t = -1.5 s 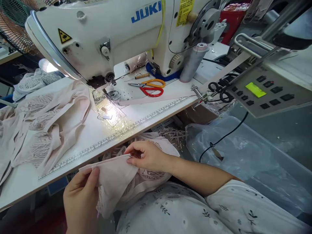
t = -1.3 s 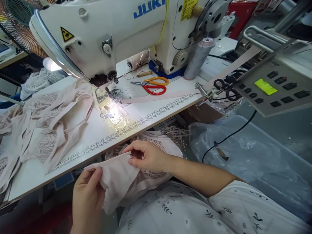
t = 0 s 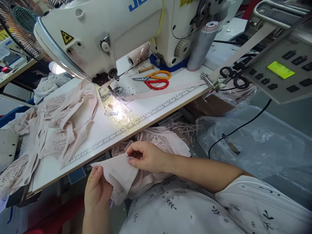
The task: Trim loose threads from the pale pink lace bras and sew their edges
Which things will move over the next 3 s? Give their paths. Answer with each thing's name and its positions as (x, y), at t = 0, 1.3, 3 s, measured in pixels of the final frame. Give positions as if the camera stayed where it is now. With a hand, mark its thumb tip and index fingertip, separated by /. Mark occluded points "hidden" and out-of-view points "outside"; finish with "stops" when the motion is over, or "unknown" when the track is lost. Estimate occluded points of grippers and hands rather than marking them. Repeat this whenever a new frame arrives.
pale pink lace bra: (122, 179) (98, 170) (40, 156)
left hand: (102, 166)/(101, 168) (103, 142)/(96, 134) (43, 116)/(52, 116)
right hand: (128, 162)/(127, 159) (115, 115)/(118, 115) (114, 115)/(124, 117)

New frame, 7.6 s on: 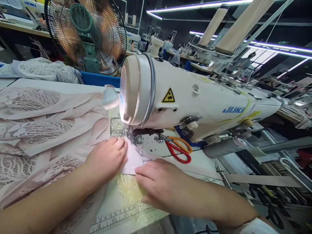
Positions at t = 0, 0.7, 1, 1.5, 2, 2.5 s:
pale pink lace bra: (78, 179) (73, 174) (67, 172) (70, 163) (71, 160) (69, 159)
left hand: (125, 156)/(123, 151) (107, 183)/(126, 168) (111, 173)/(117, 163) (113, 170)/(118, 160) (112, 170)/(119, 157) (114, 164)/(119, 151)
right hand: (142, 202)/(145, 188) (134, 202)/(140, 193) (134, 191)/(142, 187) (135, 186)/(135, 177) (133, 184)/(132, 172) (132, 183)/(132, 171)

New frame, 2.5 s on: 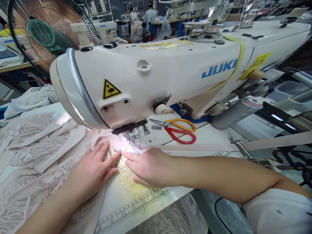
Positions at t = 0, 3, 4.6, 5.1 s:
pale pink lace bra: (68, 174) outside hidden hidden
red and orange handled scissors: (176, 129) (201, 212) outside outside
left hand: (114, 166)/(118, 152) (36, 233)/(62, 204) unknown
right hand: (133, 179)/(133, 167) (183, 214)/(203, 212) outside outside

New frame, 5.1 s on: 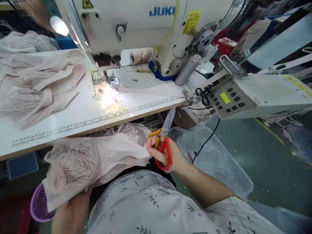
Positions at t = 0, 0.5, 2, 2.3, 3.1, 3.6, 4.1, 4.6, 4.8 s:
pale pink lace bra: (88, 162) (114, 163) (103, 154) (102, 155) (111, 152) (116, 151) (117, 151) (109, 159) (106, 159)
red and orange handled scissors: (162, 141) (151, 164) (139, 143) (138, 143) (143, 145) (148, 143) (141, 142) (128, 144) (125, 145)
right hand: (148, 150)/(154, 146) (147, 164)/(151, 165) (127, 149)/(136, 145) (125, 149)/(134, 145) (137, 148)/(143, 147) (137, 150)/(144, 150) (135, 151)/(141, 149) (117, 156)/(124, 150) (117, 153)/(125, 149)

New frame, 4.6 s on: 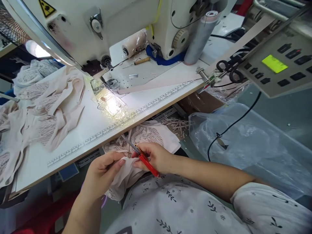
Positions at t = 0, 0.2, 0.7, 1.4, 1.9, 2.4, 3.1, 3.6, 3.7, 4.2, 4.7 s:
pale pink lace bra: (124, 175) (120, 177) (128, 175) (124, 168) (120, 171) (123, 167) (127, 165) (128, 165) (129, 165) (123, 168) (124, 165)
red and orange handled scissors: (141, 156) (138, 158) (156, 153) (150, 96) (153, 95) stops
left hand: (124, 160)/(128, 161) (116, 165)/(124, 162) (124, 177)/(133, 172) (122, 143)/(119, 135) (121, 148)/(119, 140) (127, 147)/(119, 135) (131, 147)/(125, 142) (131, 148)/(135, 149) (133, 149)/(136, 148) (122, 147)/(125, 149) (111, 152)/(110, 151)
right hand: (131, 171)/(138, 161) (132, 168)/(139, 161) (143, 170)/(146, 161) (149, 95)/(150, 96) (137, 136)/(143, 133) (138, 143)/(137, 142) (135, 143)/(141, 143) (134, 143)/(139, 145) (134, 143)/(139, 145) (134, 146)/(138, 146) (141, 141)/(140, 138)

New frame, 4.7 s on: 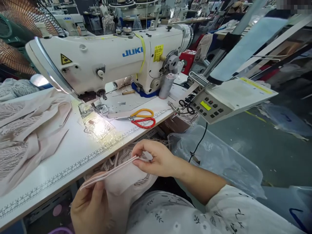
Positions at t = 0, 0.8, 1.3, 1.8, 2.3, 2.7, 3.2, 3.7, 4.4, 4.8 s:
pale pink lace bra: (117, 192) (118, 202) (114, 203) (117, 201) (109, 205) (102, 215) (100, 223) (99, 215) (101, 207) (99, 201)
left hand: (100, 179)/(99, 179) (106, 193)/(101, 194) (106, 190)/(106, 187) (105, 195)/(107, 193) (96, 196)/(93, 198) (90, 198)/(87, 199) (88, 200)/(87, 199) (89, 185)/(89, 180) (94, 193)/(105, 183) (93, 178)/(96, 177)
right hand: (135, 162)/(134, 159) (138, 172)/(138, 178) (134, 177)/(136, 184) (135, 174)/(128, 178) (119, 206)/(120, 216) (117, 218)/(116, 225) (123, 208)/(119, 220) (127, 179)/(120, 168) (116, 158)/(124, 158) (112, 155)/(118, 154)

